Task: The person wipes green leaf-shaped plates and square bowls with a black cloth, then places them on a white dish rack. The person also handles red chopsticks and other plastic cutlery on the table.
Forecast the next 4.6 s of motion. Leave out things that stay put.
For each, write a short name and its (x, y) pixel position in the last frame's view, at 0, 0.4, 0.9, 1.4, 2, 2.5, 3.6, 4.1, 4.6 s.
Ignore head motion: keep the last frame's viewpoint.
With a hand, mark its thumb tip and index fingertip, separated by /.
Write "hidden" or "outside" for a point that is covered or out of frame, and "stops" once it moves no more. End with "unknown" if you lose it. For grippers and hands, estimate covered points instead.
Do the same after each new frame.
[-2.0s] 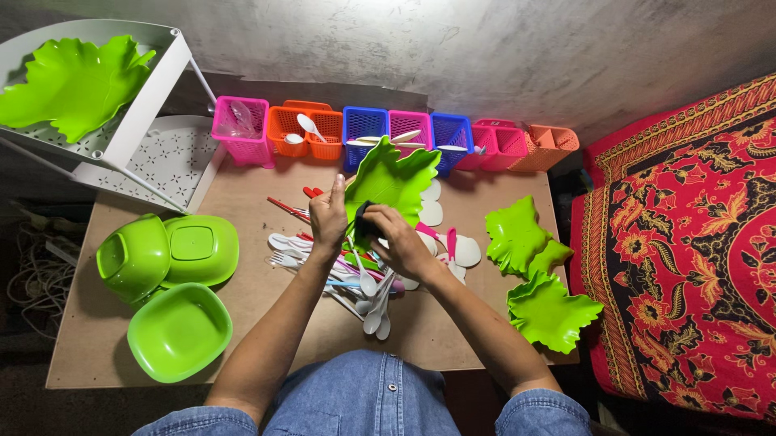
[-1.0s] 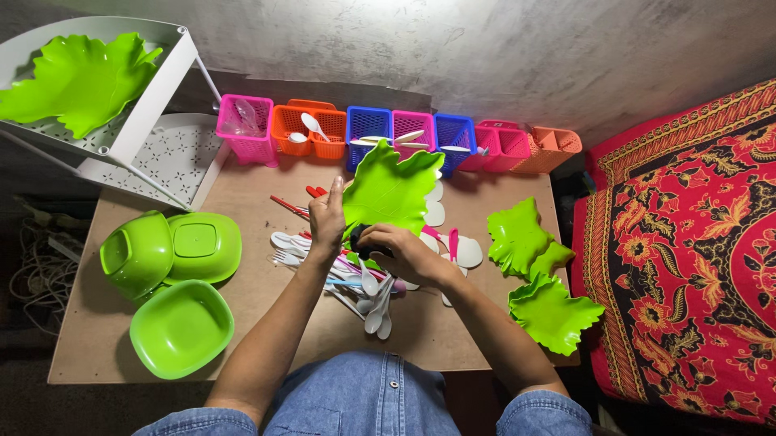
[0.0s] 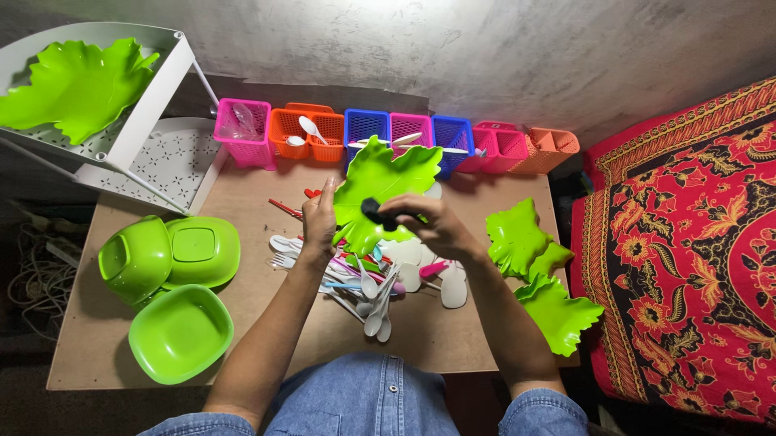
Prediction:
green leaf-shaped plate: (382, 191) (385, 206) (387, 189) (395, 235) (367, 239) (314, 196) (165, 186) (95, 183) (74, 175)
black cloth: (381, 213) (407, 180) (362, 228) (386, 198) (423, 207) (335, 222) outside stops
left hand: (330, 180)/(349, 184) (342, 184)/(359, 183) (335, 178)/(355, 180) (357, 200)/(367, 226) (324, 226)/(335, 233) (277, 232)/(295, 224) (189, 218)/(185, 208) (161, 220)/(155, 219) (155, 216)/(147, 208)
right hand: (398, 222)/(384, 210) (412, 200)/(404, 182) (390, 231)/(376, 225) (395, 202)/(388, 189) (428, 212)/(431, 199) (352, 234)/(351, 218) (236, 161)/(242, 155) (195, 208)/(194, 202) (182, 189)/(176, 177)

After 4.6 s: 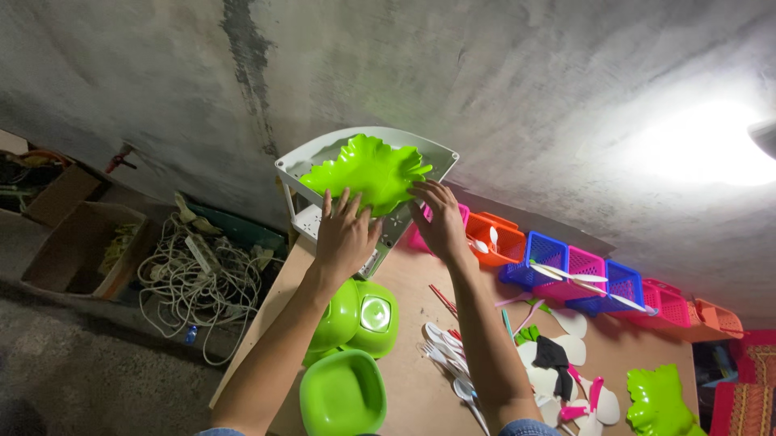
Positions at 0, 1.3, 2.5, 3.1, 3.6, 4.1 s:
green leaf-shaped plate: (367, 174) (431, 86) stops
black cloth: (553, 360) (553, 360) (653, 307) outside (754, 410) outside
green square bowl: (332, 315) (358, 223) (521, 275) (557, 306) (584, 335) (603, 344)
left hand: (381, 221)/(368, 206) (334, 227)/(318, 214) (464, 261)/(470, 257) (501, 276)/(500, 268) (526, 294)/(527, 304) (538, 292)/(540, 316)
right hand: (410, 204)/(410, 190) (381, 241)/(402, 206) (559, 265)/(575, 253) (600, 324)/(601, 307) (574, 332)/(567, 311) (628, 324)/(635, 306)

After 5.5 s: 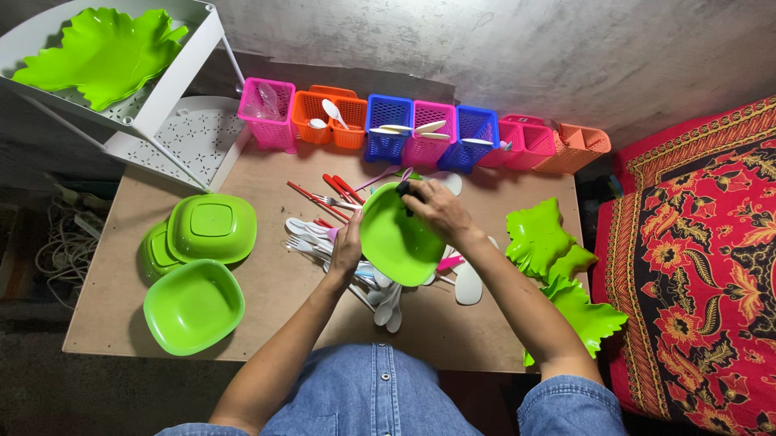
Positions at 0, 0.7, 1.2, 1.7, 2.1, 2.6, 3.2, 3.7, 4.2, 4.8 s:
black cloth: (409, 191) (395, 193) (395, 202) (405, 195) (419, 179) (403, 196) (368, 228) (433, 168) (377, 224) (412, 185)
green square bowl: (401, 234) (404, 236) (395, 227) (398, 227) (391, 215) (396, 220) (396, 210) (394, 213) (396, 213) (385, 208)
left hand: (356, 211)/(374, 227) (357, 211)/(376, 222) (350, 205)/(363, 198) (355, 211)/(363, 204) (343, 205)/(348, 190) (355, 216)/(354, 194) (353, 200)/(350, 180) (355, 202)/(351, 185) (354, 203)/(358, 193) (341, 191)/(350, 215)
right hand: (418, 208)/(406, 194) (401, 216)/(388, 201) (407, 230)/(394, 201) (412, 213)/(397, 192) (420, 199)/(414, 171) (414, 218)/(395, 204) (389, 249)/(369, 235) (434, 179)/(426, 161) (390, 242)/(373, 231) (424, 202)/(411, 176)

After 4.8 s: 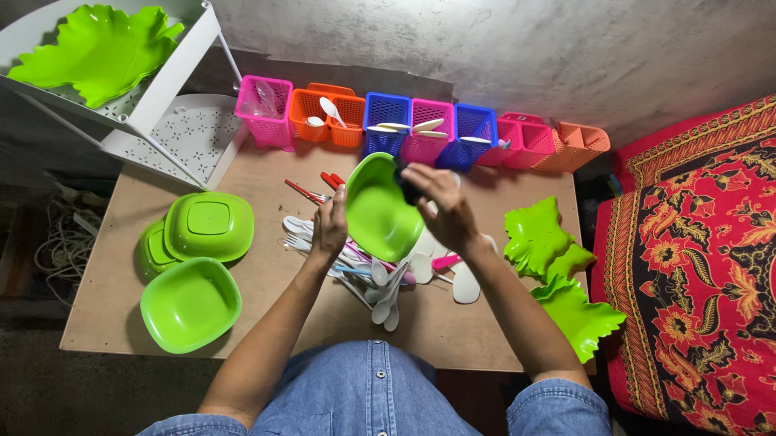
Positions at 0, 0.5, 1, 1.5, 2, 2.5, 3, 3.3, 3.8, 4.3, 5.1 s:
black cloth: (410, 184) (419, 193) (377, 231) (456, 171) (385, 221) (443, 169) (404, 197) (445, 168) (402, 185) (399, 197) (422, 179)
green square bowl: (383, 207) (386, 209) (386, 203) (384, 209) (393, 222) (393, 220) (398, 226) (395, 225) (405, 230) (398, 220) (397, 222)
left hand: (339, 190)/(348, 213) (344, 186)/(349, 216) (336, 182)/(349, 204) (340, 197)/(337, 180) (348, 191)/(363, 210) (343, 188)/(356, 218) (355, 193)/(364, 220) (350, 190)/(359, 223) (365, 196)/(371, 226) (355, 193)/(369, 214) (348, 194)/(362, 218)
right hand: (422, 201)/(409, 174) (425, 214)/(416, 200) (400, 257)/(374, 239) (457, 184)/(450, 166) (399, 246)/(381, 230) (447, 188)/(440, 162) (414, 219)/(402, 199) (446, 180)/(445, 158) (406, 203)/(404, 183) (409, 216)/(402, 188) (432, 199)/(423, 175)

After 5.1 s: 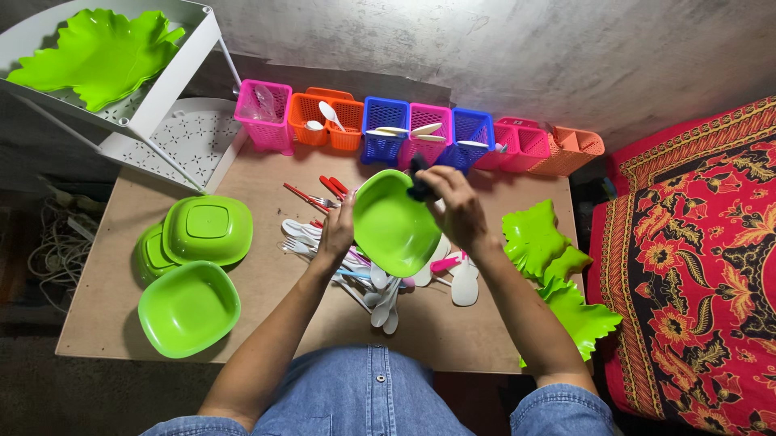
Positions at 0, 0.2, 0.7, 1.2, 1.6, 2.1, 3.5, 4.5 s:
black cloth: (421, 180) (372, 232) (435, 179) (367, 228) (408, 191) (370, 235) (456, 175) (402, 185)
green square bowl: (396, 223) (400, 227) (394, 226) (392, 221) (392, 220) (394, 217) (382, 212) (395, 207)
left hand: (347, 196)/(362, 219) (355, 196)/(366, 221) (348, 200)/(361, 220) (345, 195)/(359, 215) (346, 195)/(358, 221) (347, 190)/(355, 222) (332, 189)/(340, 211) (343, 201)/(365, 190)
right hand: (431, 200)/(422, 176) (389, 254)/(367, 232) (436, 191)/(434, 173) (382, 258)/(364, 238) (422, 213)/(414, 202) (385, 253)/(370, 236) (456, 188)/(454, 171) (403, 198)/(405, 174)

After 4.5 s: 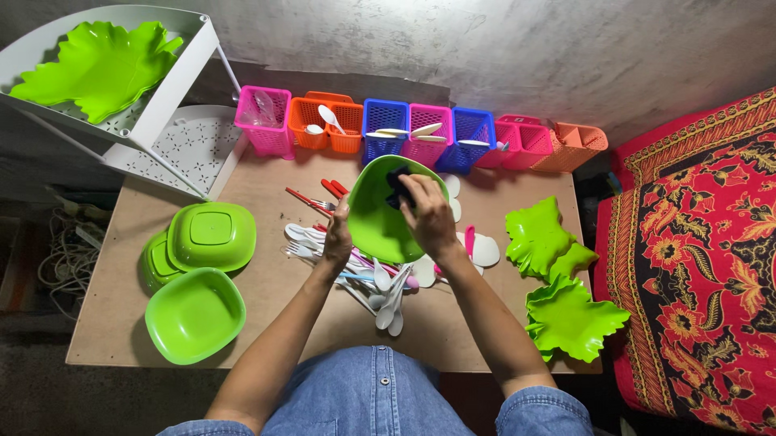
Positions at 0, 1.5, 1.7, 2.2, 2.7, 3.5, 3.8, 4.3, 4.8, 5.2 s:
black cloth: (400, 187) (395, 189) (384, 197) (393, 210) (378, 233) (387, 217) (388, 240) (379, 207) (405, 194) (368, 227)
green square bowl: (394, 208) (383, 208) (387, 213) (377, 206) (379, 208) (382, 205) (379, 195) (399, 212) (391, 210) (395, 206)
left hand: (342, 203)/(364, 192) (332, 203)/(353, 191) (338, 206)/(354, 195) (330, 196)/(346, 188) (337, 195)/(346, 187) (337, 193)/(349, 185) (329, 191)/(346, 185) (353, 206)/(366, 196) (343, 201)/(359, 193) (343, 204)/(360, 193)
right hand: (402, 199)/(402, 175) (408, 208)/(396, 185) (394, 219)/(379, 196) (407, 222)/(389, 201) (392, 249)/(380, 235) (401, 237)/(388, 217) (401, 247)/(383, 230) (381, 224)/(375, 197) (408, 205)/(403, 182) (369, 240)/(361, 220)

